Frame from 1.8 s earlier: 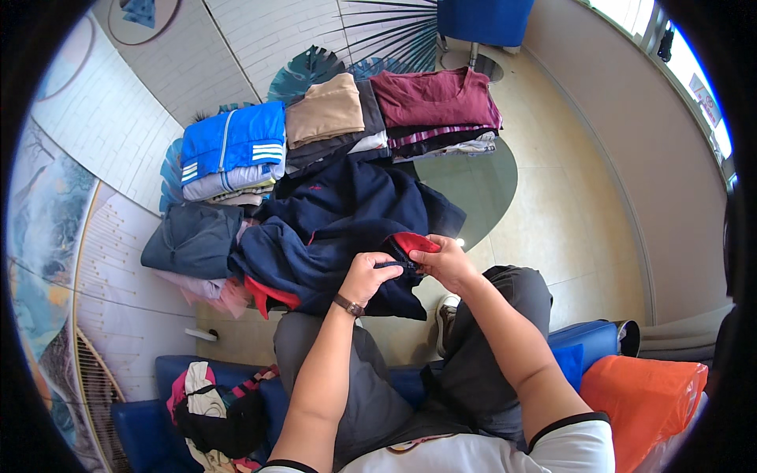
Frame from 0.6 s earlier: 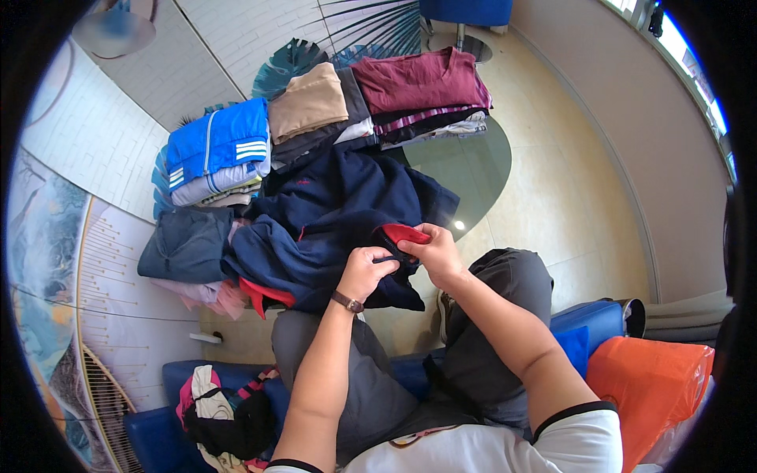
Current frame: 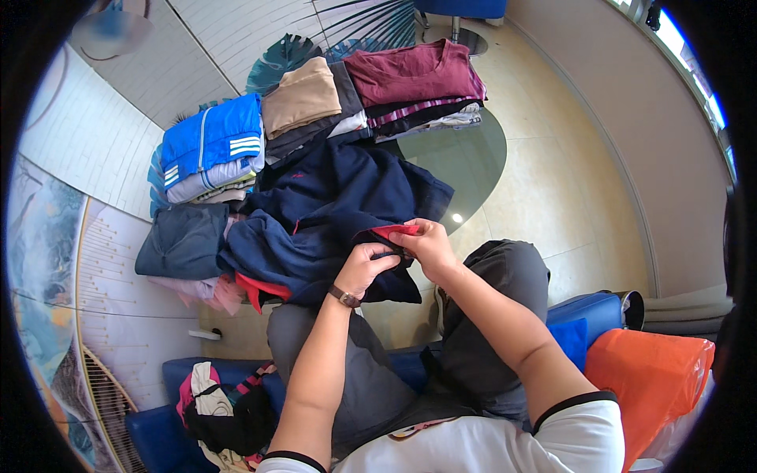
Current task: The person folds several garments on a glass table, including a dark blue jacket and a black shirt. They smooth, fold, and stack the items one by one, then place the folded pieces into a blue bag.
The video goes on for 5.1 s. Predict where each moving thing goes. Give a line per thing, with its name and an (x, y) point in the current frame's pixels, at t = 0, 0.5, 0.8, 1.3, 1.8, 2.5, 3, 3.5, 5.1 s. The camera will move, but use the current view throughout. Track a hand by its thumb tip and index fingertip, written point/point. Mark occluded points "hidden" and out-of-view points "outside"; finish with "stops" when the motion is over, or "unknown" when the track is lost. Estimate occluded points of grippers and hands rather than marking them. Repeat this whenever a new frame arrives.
dark blue jacket with red trim: (331, 219) (335, 217) (333, 218) (337, 212) (361, 219) (361, 214) (365, 203) (349, 213) (337, 216)
left hand: (396, 259)/(401, 256) (397, 261)/(400, 246) (399, 261)/(402, 255) (358, 242)/(326, 209) (371, 197)/(357, 185) (327, 189)/(320, 185) (267, 160)/(273, 147) (252, 220)/(253, 212) (430, 211)/(425, 226)
right hand: (390, 237)/(398, 232) (382, 237)/(386, 236) (392, 234)/(392, 219) (441, 185)/(431, 188) (449, 169)/(447, 171) (459, 148)/(463, 151) (496, 134)/(499, 138) (483, 148)/(487, 155) (437, 218)/(441, 226)

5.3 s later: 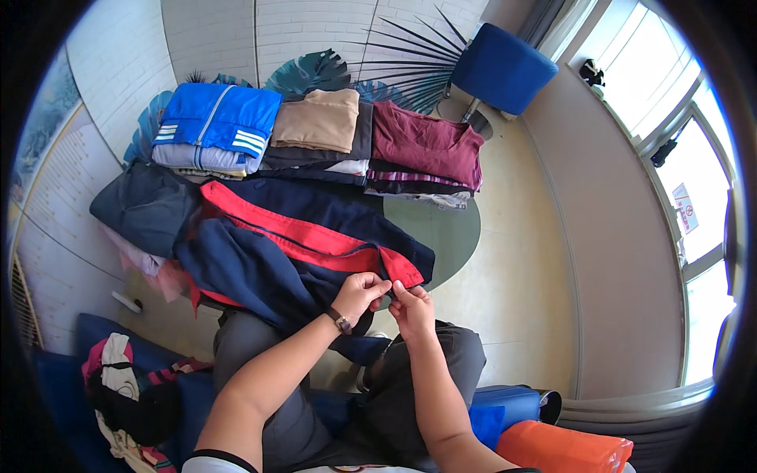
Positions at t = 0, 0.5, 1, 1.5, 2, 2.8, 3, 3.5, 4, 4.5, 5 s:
left hand: (390, 281)/(385, 292) (388, 276)/(384, 289) (386, 273)/(381, 284) (387, 268)/(375, 279) (383, 267)/(379, 279) (382, 295)/(379, 291) (376, 288)/(375, 289) (373, 293)/(372, 294) (372, 304)/(371, 304) (374, 297)/(376, 292) (377, 298)/(376, 291)
right hand: (397, 280)/(399, 284) (398, 276)/(397, 279) (388, 284)/(382, 298) (386, 289)/(380, 307) (388, 280)/(386, 287) (403, 280)/(403, 282) (399, 280)/(400, 282) (388, 286)/(392, 288) (381, 293)/(385, 294) (386, 281)/(391, 289) (383, 278)/(388, 288)

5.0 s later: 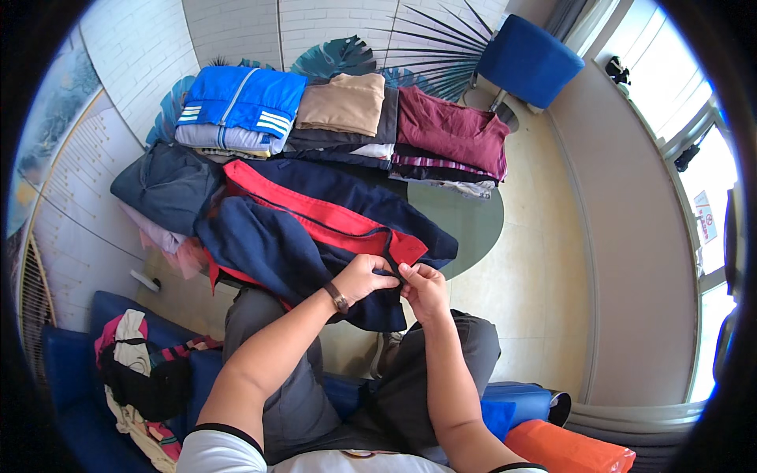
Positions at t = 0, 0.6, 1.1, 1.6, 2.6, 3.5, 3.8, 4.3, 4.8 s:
left hand: (396, 283)/(396, 277) (402, 269)/(395, 272) (399, 262)/(391, 269) (393, 251)/(383, 261) (414, 263)/(403, 272) (409, 278)/(409, 274) (402, 277)/(403, 268) (403, 283)/(404, 274) (406, 268)/(404, 261)

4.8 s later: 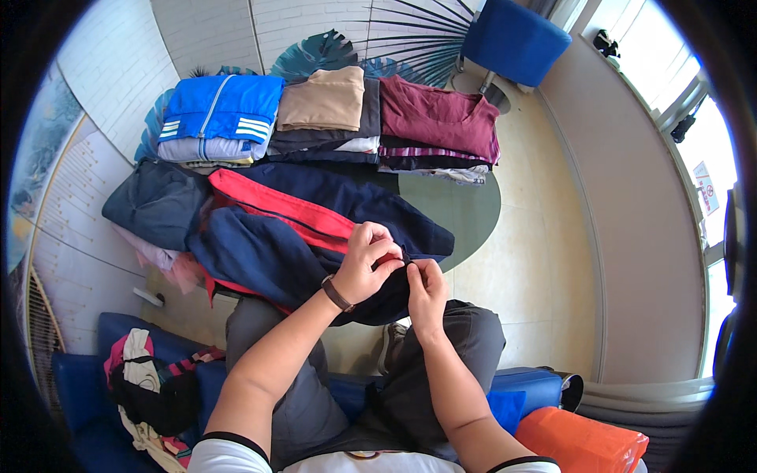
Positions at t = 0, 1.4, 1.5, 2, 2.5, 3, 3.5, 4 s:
dark blue jacket with red trim: (312, 236) (311, 236) (313, 236) (351, 237) (350, 244) (351, 243) (361, 250) (357, 282)
left hand: (400, 264)/(397, 257) (400, 277)/(389, 281) (394, 276)/(384, 280) (303, 231)/(294, 236) (222, 227)/(218, 232) (281, 262)/(252, 223) (259, 267)/(271, 249) (239, 270)/(235, 250)
right hand: (410, 265)/(411, 269) (411, 255)/(409, 278) (424, 251)/(417, 273) (508, 239)/(493, 248) (556, 229)/(544, 229) (370, 289)/(374, 241) (411, 267)/(431, 238) (426, 288)/(424, 304)

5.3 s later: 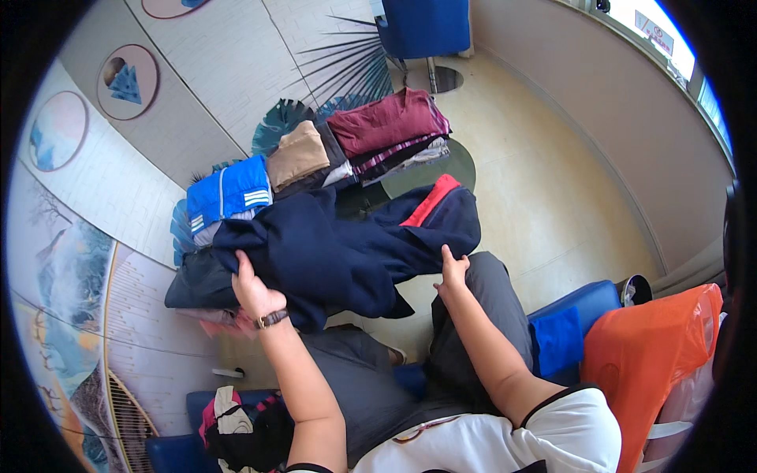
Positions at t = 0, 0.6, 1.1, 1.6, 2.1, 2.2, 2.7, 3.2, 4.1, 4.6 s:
dark blue jacket with red trim: (349, 251) (347, 257) (361, 236) (361, 240) (342, 220) (342, 204) (360, 209) (350, 210) (359, 215) (371, 216)
left hand: (233, 248)/(242, 240) (188, 280)/(190, 267) (309, 252)/(287, 251) (300, 245)/(300, 256) (222, 200)/(226, 203) (215, 176)/(217, 177) (300, 249)/(277, 243) (290, 246)/(296, 246) (340, 276)/(323, 254) (323, 281)/(302, 268)
right hand: (440, 245)/(458, 254) (542, 131)/(539, 137) (403, 209)/(411, 185) (410, 202)/(436, 168) (441, 151)/(447, 155) (454, 105)/(459, 109) (413, 140)/(415, 112) (386, 136)/(389, 131) (400, 154)/(396, 140) (478, 199)/(488, 197)

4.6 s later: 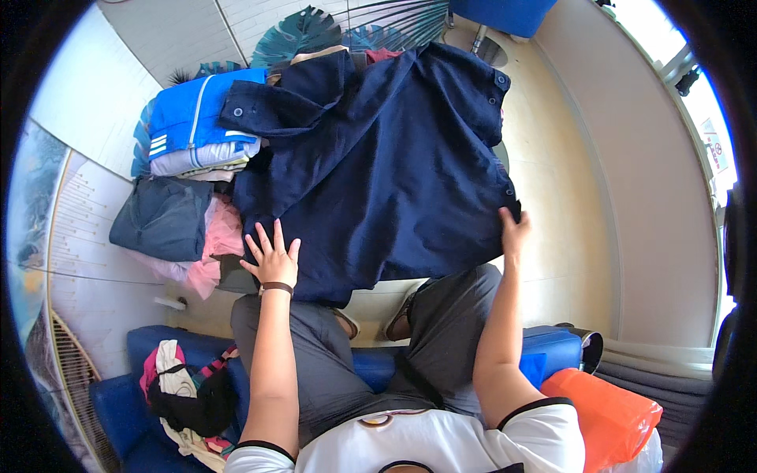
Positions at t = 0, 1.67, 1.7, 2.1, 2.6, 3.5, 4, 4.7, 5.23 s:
dark blue jacket with red trim: (378, 183) (365, 215) (366, 215) (366, 215) (372, 188) (378, 202) (362, 195) (352, 200) (349, 204)
left hand: (300, 240)/(279, 218) (280, 296)/(296, 275) (282, 295)/(297, 275) (286, 286)/(294, 277) (287, 225)/(276, 233) (252, 235)/(244, 235) (226, 235)/(227, 236) (256, 250)/(240, 241) (253, 270)/(256, 265)
right hand: (502, 210)/(510, 209) (391, 335)/(380, 312) (394, 336)/(381, 313) (424, 326)/(405, 320) (452, 212)/(458, 197) (498, 253)/(515, 235) (497, 215)/(504, 207) (372, 253)/(379, 239) (492, 189)/(494, 181)

